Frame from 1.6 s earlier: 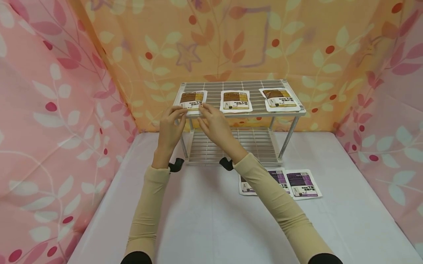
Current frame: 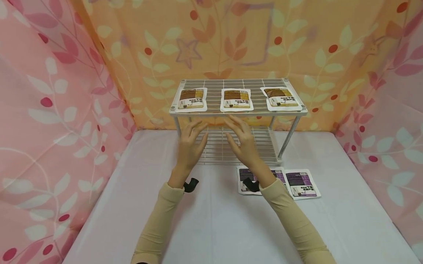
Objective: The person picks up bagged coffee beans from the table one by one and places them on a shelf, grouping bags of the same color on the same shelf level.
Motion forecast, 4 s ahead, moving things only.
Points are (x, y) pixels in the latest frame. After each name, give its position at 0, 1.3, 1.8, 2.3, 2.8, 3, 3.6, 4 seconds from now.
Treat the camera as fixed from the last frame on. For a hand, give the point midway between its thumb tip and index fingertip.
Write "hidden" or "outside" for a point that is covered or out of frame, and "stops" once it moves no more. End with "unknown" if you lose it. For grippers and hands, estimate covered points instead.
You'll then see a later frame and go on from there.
left hand: (206, 129) (224, 154) (231, 163) (236, 174) (240, 179) (241, 180) stops
right hand: (225, 128) (253, 148) (260, 158) (260, 167) (262, 174) (260, 176) (256, 180) (255, 179)

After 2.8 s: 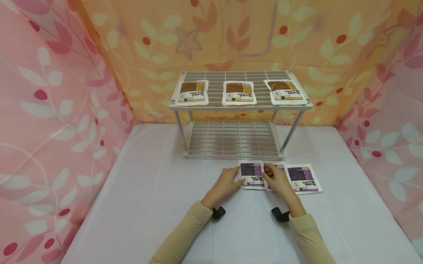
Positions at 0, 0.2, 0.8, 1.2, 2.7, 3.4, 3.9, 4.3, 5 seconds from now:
purple and white coffee bag: (252, 175) (252, 175) (251, 174) (250, 171) (229, 153) (217, 148) (210, 145) (206, 142) (204, 143)
left hand: (242, 174) (243, 175) (245, 178) (244, 178) (221, 162) (209, 156) (203, 153) (200, 151) (201, 150)
right hand: (263, 170) (262, 171) (258, 175) (257, 175) (235, 161) (222, 157) (215, 154) (212, 152) (209, 151)

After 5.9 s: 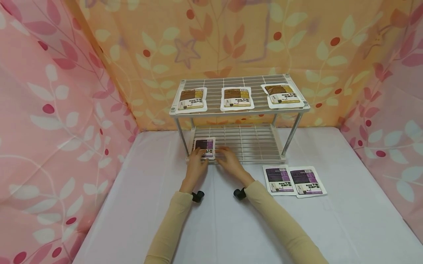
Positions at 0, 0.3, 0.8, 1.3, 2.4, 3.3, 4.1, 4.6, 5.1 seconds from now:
purple and white coffee bag: (279, 180) (279, 180) (279, 180) (279, 180) (279, 180) (278, 181) (274, 178) (270, 176) (263, 173)
left hand: (206, 155) (211, 157) (222, 160) (234, 165) (258, 178) (269, 184) (266, 181) (262, 180) (256, 177)
right hand: (216, 155) (222, 155) (232, 157) (247, 157) (280, 169) (289, 176) (282, 179) (277, 177) (271, 174)

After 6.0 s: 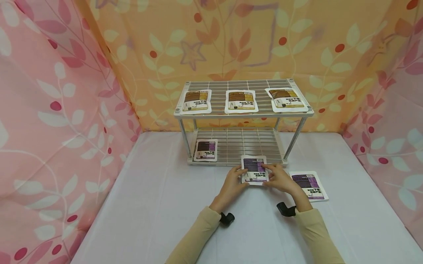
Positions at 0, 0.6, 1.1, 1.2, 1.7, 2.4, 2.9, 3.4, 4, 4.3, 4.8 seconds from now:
purple and white coffee bag: (254, 170) (249, 168) (242, 164) (241, 163) (238, 156) (237, 151) stops
left hand: (248, 177) (242, 175) (235, 171) (234, 169) (231, 162) (230, 156) (232, 155) (239, 159) (252, 167) (260, 170) (274, 179)
right hand: (263, 175) (257, 174) (250, 171) (249, 170) (245, 164) (242, 158) (242, 157) (246, 159) (258, 162) (270, 163) (289, 164)

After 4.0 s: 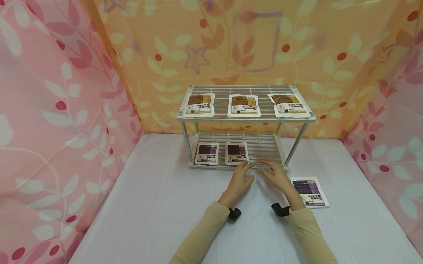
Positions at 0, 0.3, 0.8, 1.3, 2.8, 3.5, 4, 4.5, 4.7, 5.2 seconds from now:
purple and white coffee bag: (309, 192) (309, 192) (309, 192) (309, 192) (307, 191) (294, 184) (283, 180) (275, 174) (272, 172) (269, 164)
left hand: (254, 171) (261, 174) (276, 183) (290, 192) (301, 198) (288, 193) (276, 190) (267, 185) (265, 181) (261, 173)
right hand: (259, 166) (272, 167) (290, 169) (307, 172) (318, 193) (306, 189) (294, 183) (286, 177) (284, 175) (280, 169)

